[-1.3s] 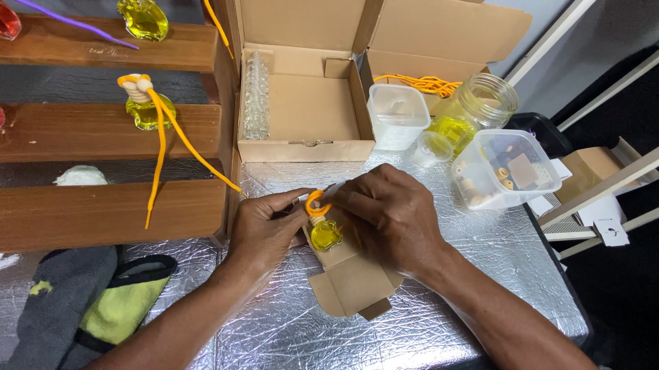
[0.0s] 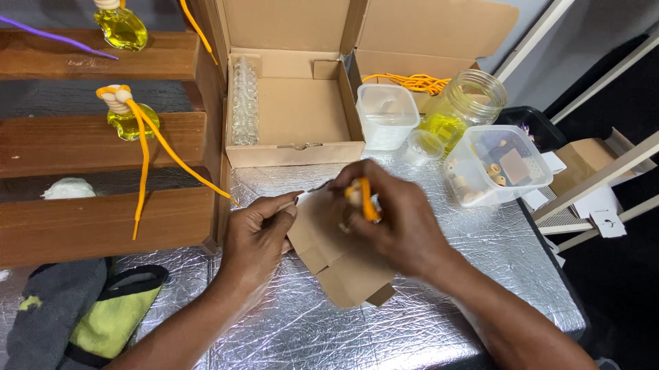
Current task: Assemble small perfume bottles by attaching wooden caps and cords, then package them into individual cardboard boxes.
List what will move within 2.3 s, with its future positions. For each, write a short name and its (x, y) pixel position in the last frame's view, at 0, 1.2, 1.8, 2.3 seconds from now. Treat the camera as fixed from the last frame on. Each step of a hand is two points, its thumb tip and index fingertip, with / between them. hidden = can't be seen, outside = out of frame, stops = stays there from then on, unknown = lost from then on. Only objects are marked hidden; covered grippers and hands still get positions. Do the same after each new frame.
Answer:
small yellow perfume bottle with orange cord: (359, 205) (361, 205) (369, 196) (372, 194)
small unfolded cardboard box: (338, 254) (349, 268) (346, 260) (346, 260)
left hand: (294, 208)/(301, 195) (307, 217)/(307, 184) (306, 218)/(315, 199) (306, 218)/(314, 197)
right hand: (355, 216)/(341, 189) (338, 198)/(335, 200) (352, 187)/(345, 190) (349, 186)/(347, 191)

